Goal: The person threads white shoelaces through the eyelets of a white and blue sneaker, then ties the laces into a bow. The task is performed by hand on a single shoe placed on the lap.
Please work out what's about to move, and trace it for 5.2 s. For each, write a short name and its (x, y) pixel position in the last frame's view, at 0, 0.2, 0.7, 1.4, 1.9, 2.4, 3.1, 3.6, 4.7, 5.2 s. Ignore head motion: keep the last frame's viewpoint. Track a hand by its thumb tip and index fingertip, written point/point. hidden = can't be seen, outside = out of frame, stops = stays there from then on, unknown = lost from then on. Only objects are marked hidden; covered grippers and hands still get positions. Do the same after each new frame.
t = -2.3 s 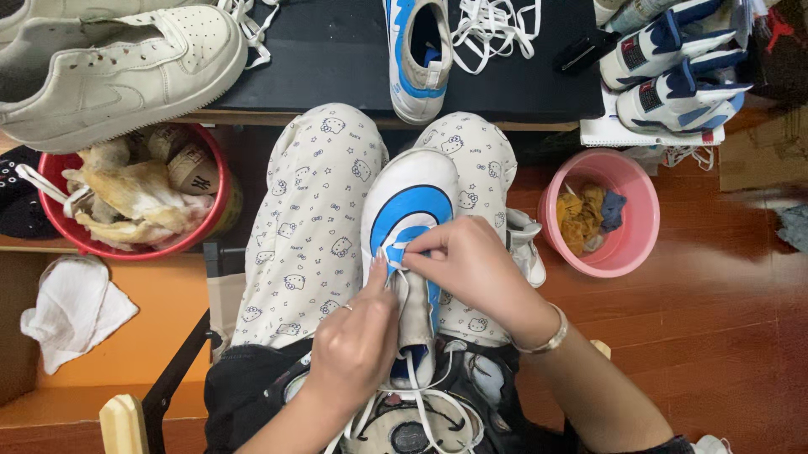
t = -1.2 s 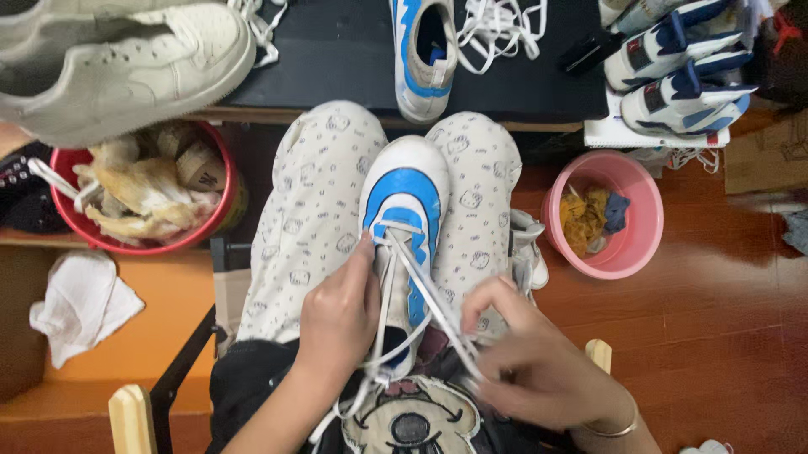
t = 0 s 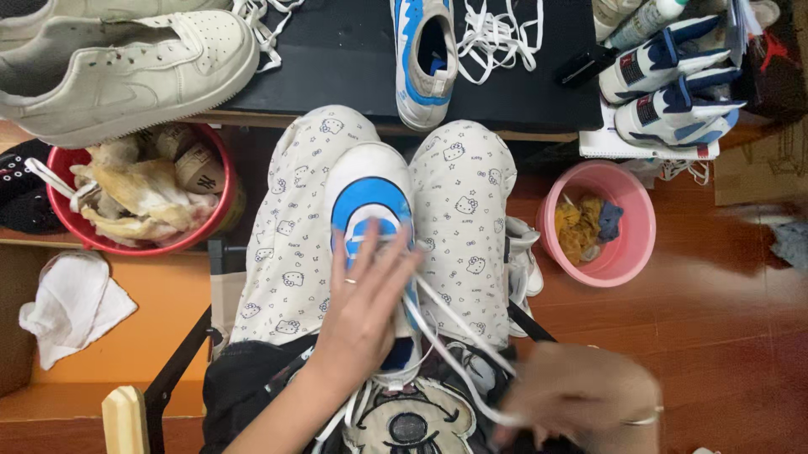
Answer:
white and blue sneaker: (374, 246) (400, 250) (400, 250) (400, 241) (398, 243) (399, 244) (399, 244) (406, 234) (401, 249) (400, 244)
white shoelace: (448, 322) (458, 282) (416, 298) (387, 298) (391, 301) (398, 297) (410, 275) (439, 273) (426, 280) (416, 267)
left hand: (387, 301)/(417, 257) (430, 396)/(440, 365) (273, 330)/(282, 342) (403, 296)/(412, 262) (380, 288)/(410, 250) (393, 278)/(414, 241) (298, 354)/(328, 260) (408, 264)/(414, 243) (401, 271)/(396, 264) (395, 282)/(391, 280)
right hand: (525, 401)/(509, 411) (474, 386)/(466, 407) (466, 380)/(469, 400) (365, 399)/(367, 391) (407, 285)/(404, 242) (427, 301)/(414, 294) (446, 239)/(447, 227) (430, 242)/(434, 234) (415, 276)/(439, 211) (424, 267)/(434, 254)

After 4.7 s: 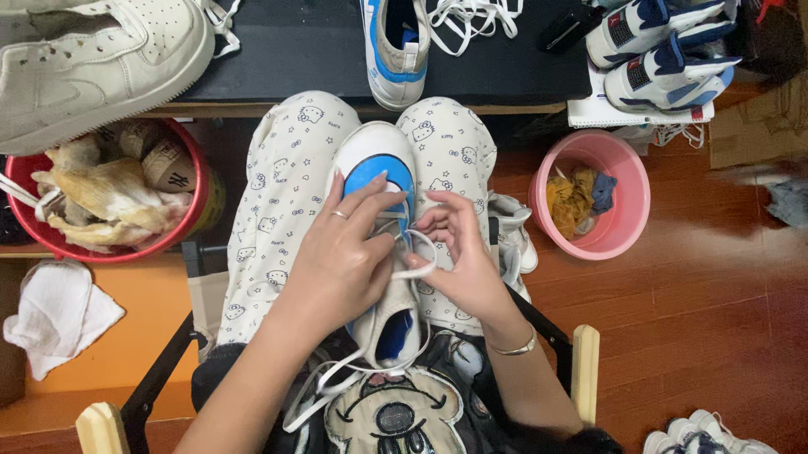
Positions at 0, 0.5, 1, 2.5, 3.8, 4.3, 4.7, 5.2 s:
white shoelace: (414, 270) (402, 257) (403, 257) (406, 276) (411, 283) (406, 291) (404, 337) (398, 300)
left hand: (386, 261)/(381, 255) (379, 274)/(376, 271) (398, 277)/(393, 248) (405, 325)/(418, 301) (407, 320)/(435, 283) (392, 328)/(418, 298) (395, 306)/(424, 270) (378, 255)/(387, 232)
right hand: (403, 265)/(425, 197) (412, 256)/(421, 242) (418, 264)/(417, 243) (417, 329)/(412, 236) (403, 408)/(422, 382) outside/(429, 444) outside/(431, 453) outside/(427, 451)

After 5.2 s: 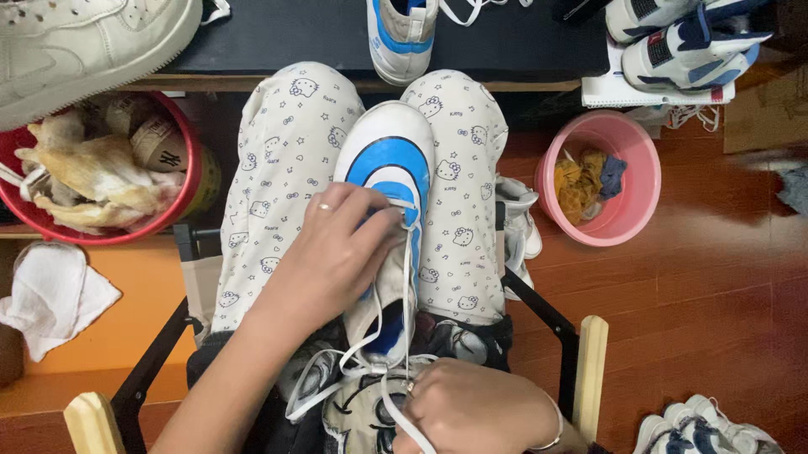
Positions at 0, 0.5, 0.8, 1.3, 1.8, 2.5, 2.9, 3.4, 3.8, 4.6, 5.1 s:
white and blue sneaker: (394, 233) (391, 236) (386, 235) (381, 231) (384, 236) (389, 250) (390, 222) (390, 223) (391, 217) (387, 231) (381, 229)
white shoelace: (407, 290) (379, 292) (378, 279) (398, 281) (391, 265) (404, 230) (398, 221) (397, 216) (405, 212) (384, 233) (394, 260)
left hand: (386, 243)/(397, 219) (388, 212)/(397, 197) (354, 223)/(414, 189) (373, 234)/(377, 214) (383, 239)/(386, 214) (392, 234)/(397, 209) (391, 247)/(380, 223) (382, 238)/(386, 213) (402, 239)/(394, 239) (383, 275)/(379, 273) (373, 243)/(356, 214)
right hand: outside/(433, 444) (450, 393)/(404, 346) (407, 279)/(391, 252) (420, 284)/(402, 262) (410, 231)/(411, 216) (416, 214)/(434, 223) (426, 233)/(439, 218) (408, 227)/(415, 216) (420, 223)/(433, 232) (397, 263)/(419, 196) (401, 249)/(419, 185)

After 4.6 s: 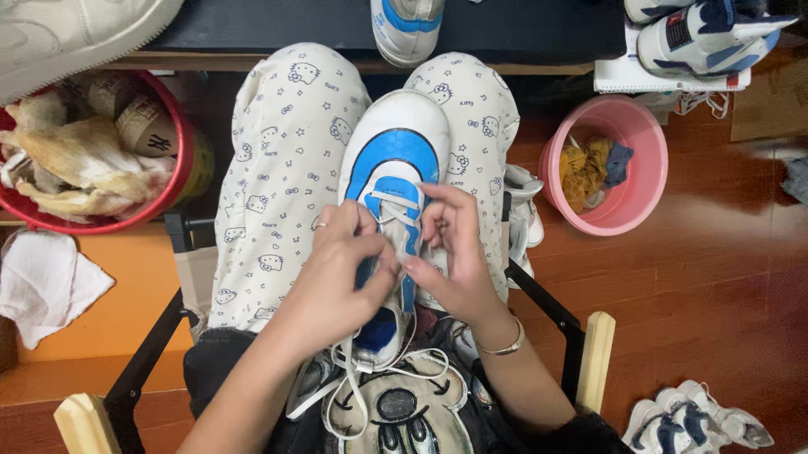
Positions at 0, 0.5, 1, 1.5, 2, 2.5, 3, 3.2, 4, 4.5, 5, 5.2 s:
white and blue sneaker: (394, 224) (388, 223) (389, 223) (389, 225) (383, 213) (375, 227) (375, 216) (376, 214) (392, 219) stops
white shoelace: (391, 227) (403, 257) (411, 257) (415, 265) (419, 271) (414, 284) (411, 270) (410, 271) (397, 277) (374, 271) (384, 283) (396, 281)
left hand: (390, 271)/(386, 269) (381, 239)/(363, 209) (381, 225)/(357, 208) (356, 286)/(371, 243) (377, 273)/(374, 254) (372, 298)/(379, 268) (392, 319)/(372, 310) (392, 336)/(379, 322) (378, 302)/(392, 286) (336, 292)/(353, 299) (351, 317)/(358, 333) (367, 345)/(359, 362)
right hand: (405, 258)/(428, 189) (409, 243)/(429, 176) (421, 241)/(430, 190) (432, 263)/(414, 239) (428, 280)/(421, 269) (413, 302)/(412, 293) (409, 305)/(428, 281) (415, 302)/(425, 279) (369, 373)/(375, 363) (390, 318)/(384, 285) (412, 262)/(398, 240) (410, 233)/(410, 211)

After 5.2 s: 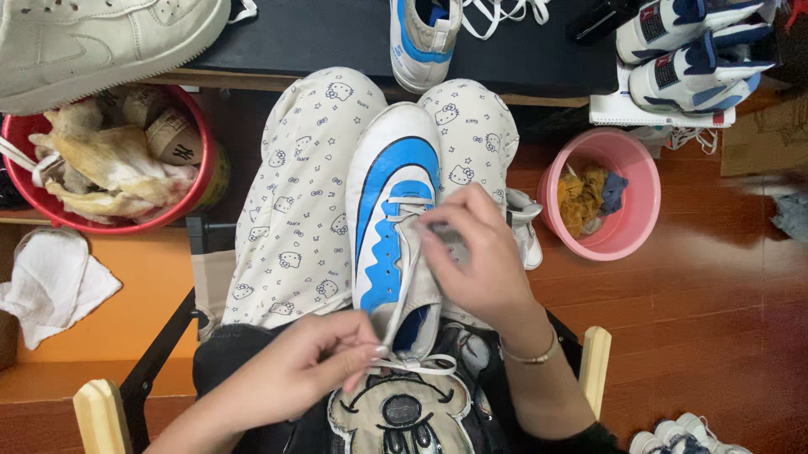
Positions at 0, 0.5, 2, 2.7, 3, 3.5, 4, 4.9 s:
white shoelace: (404, 290) (411, 296) (389, 162) (380, 224) (384, 223) (376, 239) (398, 240) (423, 197)
left hand: (375, 351)/(366, 368) (388, 351)/(381, 365) (412, 344)/(410, 334) (340, 252)/(343, 264) (337, 259)/(337, 255) (371, 263)/(349, 267) (398, 258)/(384, 261) (345, 270)/(346, 276)
right hand: (418, 245)/(418, 226) (413, 261)/(433, 268) (388, 82)/(375, 62) (416, 215)/(417, 219) (420, 223)/(415, 224) (381, 265)/(373, 234) (414, 255)/(413, 253) (530, 92)/(541, 140)

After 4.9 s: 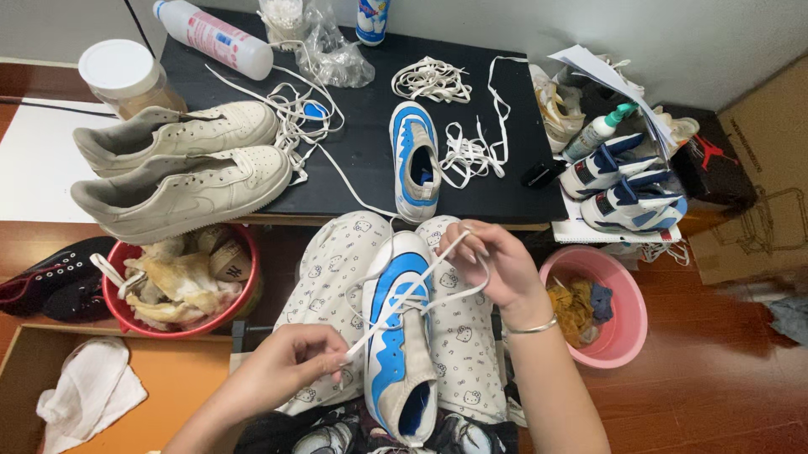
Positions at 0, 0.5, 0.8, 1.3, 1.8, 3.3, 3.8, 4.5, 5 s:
white and blue sneaker: (400, 338) (400, 338) (400, 338) (396, 336) (395, 334) (398, 333) (406, 332) (402, 336) (387, 321)
white shoelace: (407, 298) (404, 308) (391, 310) (388, 306) (387, 305) (392, 299) (406, 324) (401, 338) (380, 340)
left hand: (345, 362)/(347, 368) (331, 428)/(334, 424) (358, 370)/(356, 366) (372, 327)/(369, 323) (370, 325)/(367, 321) (396, 338)/(373, 316) (399, 354)/(386, 301) (386, 369)/(392, 351) (384, 440)/(387, 417)
right hand: (476, 221)/(490, 252) (472, 215)/(472, 237) (450, 252)/(449, 240) (406, 349)/(400, 327) (400, 345)/(396, 324) (402, 341)/(400, 330) (450, 396)/(446, 391) (453, 421)/(441, 365) (382, 399)/(395, 312)

